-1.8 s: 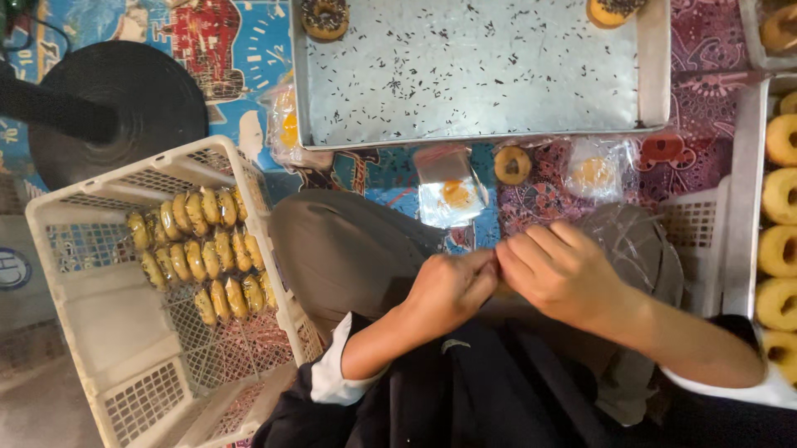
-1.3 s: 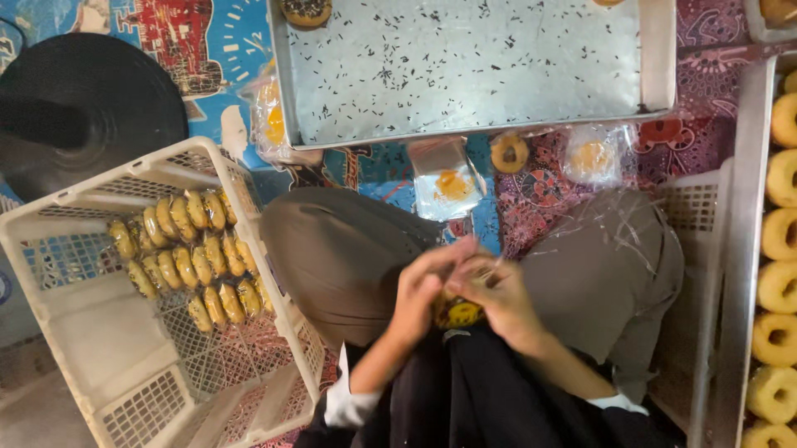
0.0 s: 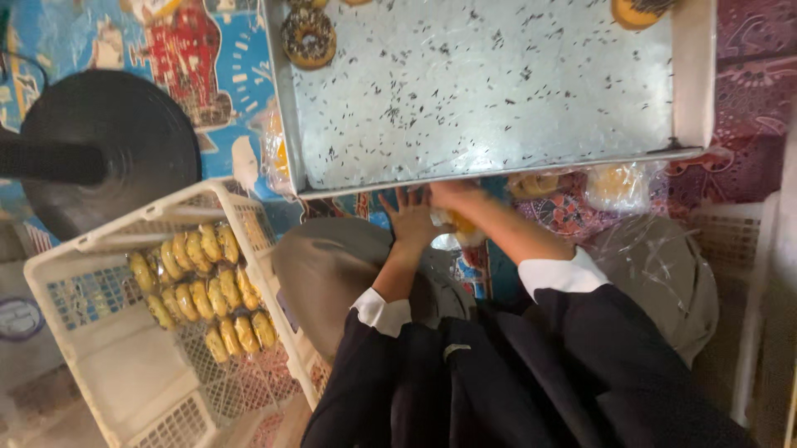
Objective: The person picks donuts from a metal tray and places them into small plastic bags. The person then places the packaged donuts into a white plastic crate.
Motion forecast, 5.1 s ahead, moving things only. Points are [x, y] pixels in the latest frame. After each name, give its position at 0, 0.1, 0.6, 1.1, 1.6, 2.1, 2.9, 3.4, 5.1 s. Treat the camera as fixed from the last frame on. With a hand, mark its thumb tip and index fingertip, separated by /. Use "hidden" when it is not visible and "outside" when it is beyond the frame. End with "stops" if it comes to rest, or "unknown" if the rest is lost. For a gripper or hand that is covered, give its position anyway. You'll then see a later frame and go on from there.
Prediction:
chocolate sprinkle donut: [640, 10] [640, 10] [640, 10] [569, 132] [464, 243] [482, 316] [460, 357] [427, 269] hidden
small plastic bag with yellow logo: [458, 227] [455, 232] [412, 252] [428, 209] [443, 345] outside outside [444, 294] hidden
left hand: [454, 231]/[424, 182] [453, 231]/[423, 182] [372, 230]/[403, 220] [393, 188]/[429, 172] [452, 233]/[441, 213] [465, 282]/[478, 272] [426, 324]/[440, 321] [419, 296]/[412, 283] [361, 276]/[360, 260]
right hand: [429, 191]/[425, 168] [426, 187]/[425, 160] [505, 219]/[508, 172] [547, 161]/[655, 60] [477, 271]/[541, 204] [512, 281]/[508, 271] [470, 320]/[458, 311] [449, 276]/[450, 257] [530, 240]/[525, 219]

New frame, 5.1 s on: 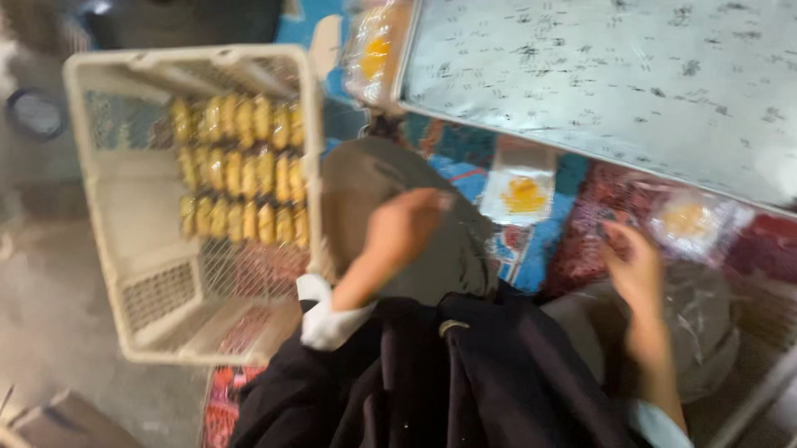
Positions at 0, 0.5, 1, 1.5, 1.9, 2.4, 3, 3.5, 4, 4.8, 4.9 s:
chocolate sprinkle donut: outside outside outside [521, 14] [559, 175] [578, 244] [512, 230] [467, 220] [581, 204] [614, 207] [614, 207]
small plastic bag with yellow logo: [521, 187] [529, 205] [453, 145] [435, 109] [538, 146] [586, 237] [515, 227] [469, 221] [582, 204] [614, 207] [614, 207]
left hand: [425, 205]/[429, 189] [517, 208]/[522, 146] [424, 147]/[455, 143] [390, 90]/[424, 70] [529, 143]/[534, 122] [585, 227]/[590, 203] [582, 364]/[601, 364] [444, 241]/[442, 239] [508, 239]/[501, 200] [513, 204]/[516, 147] [524, 193]/[515, 138]
right hand: [598, 246]/[604, 224] [516, 174]/[523, 147] [492, 243]/[487, 208] [497, 52]/outside [552, 211]/[684, 142] [621, 240]/[621, 227] [590, 348]/[596, 319] [506, 238]/[499, 231] [579, 218]/[599, 208] [515, 174]/[527, 152] [524, 180]/[532, 177]

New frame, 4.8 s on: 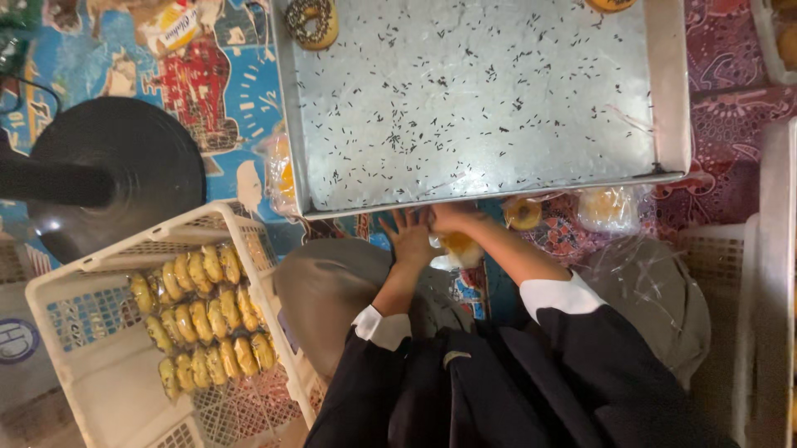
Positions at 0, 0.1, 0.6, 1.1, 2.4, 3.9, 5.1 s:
chocolate sprinkle donut: [523, 213] [523, 213] [523, 213] [523, 213] [523, 213] [519, 234] [216, 263]
chocolate sprinkle donut: [610, 4] [610, 4] outside [559, 178] [505, 391] [538, 232] [226, 256]
small plastic bag with yellow logo: [523, 213] [523, 213] [523, 213] [523, 213] [523, 213] [519, 234] [216, 263]
small plastic bag with yellow logo: [457, 245] [458, 246] [401, 257] [419, 217] [509, 395] [540, 233] [226, 253]
left hand: [444, 248]/[422, 201] [445, 238]/[414, 199] [376, 235]/[403, 226] [389, 197]/[412, 181] [500, 369]/[508, 363] [508, 245]/[499, 231] [226, 245]/[174, 255]
right hand: [433, 223]/[434, 200] [440, 228]/[447, 220] [591, 54]/[613, 12] [558, 208]/[636, 123] [575, 302]/[571, 295] [546, 226]/[536, 222] [542, 313]/[532, 290]

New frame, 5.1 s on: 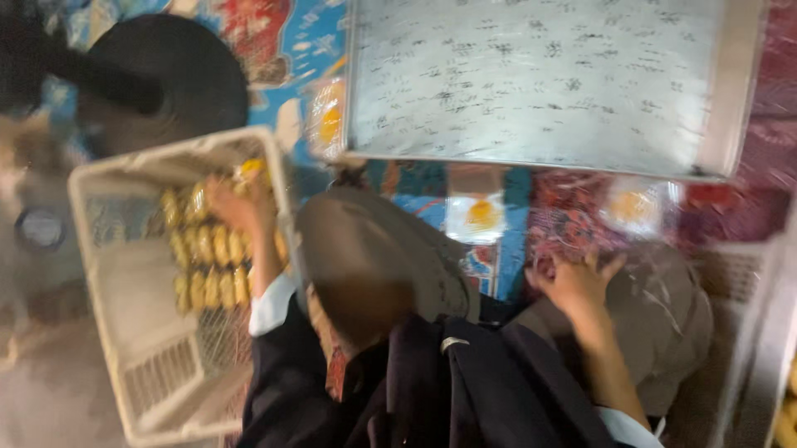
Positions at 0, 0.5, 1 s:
chocolate sprinkle donut: [244, 182] [288, 205] [288, 205]
chocolate sprinkle donut: [254, 177] [306, 207] [306, 207]
small plastic bag with yellow logo: [244, 182] [287, 197] [287, 197]
small plastic bag with yellow logo: [254, 174] [301, 201] [301, 201]
left hand: [255, 168]/[204, 170] [428, 148]/[395, 100] [580, 163]/[571, 123]

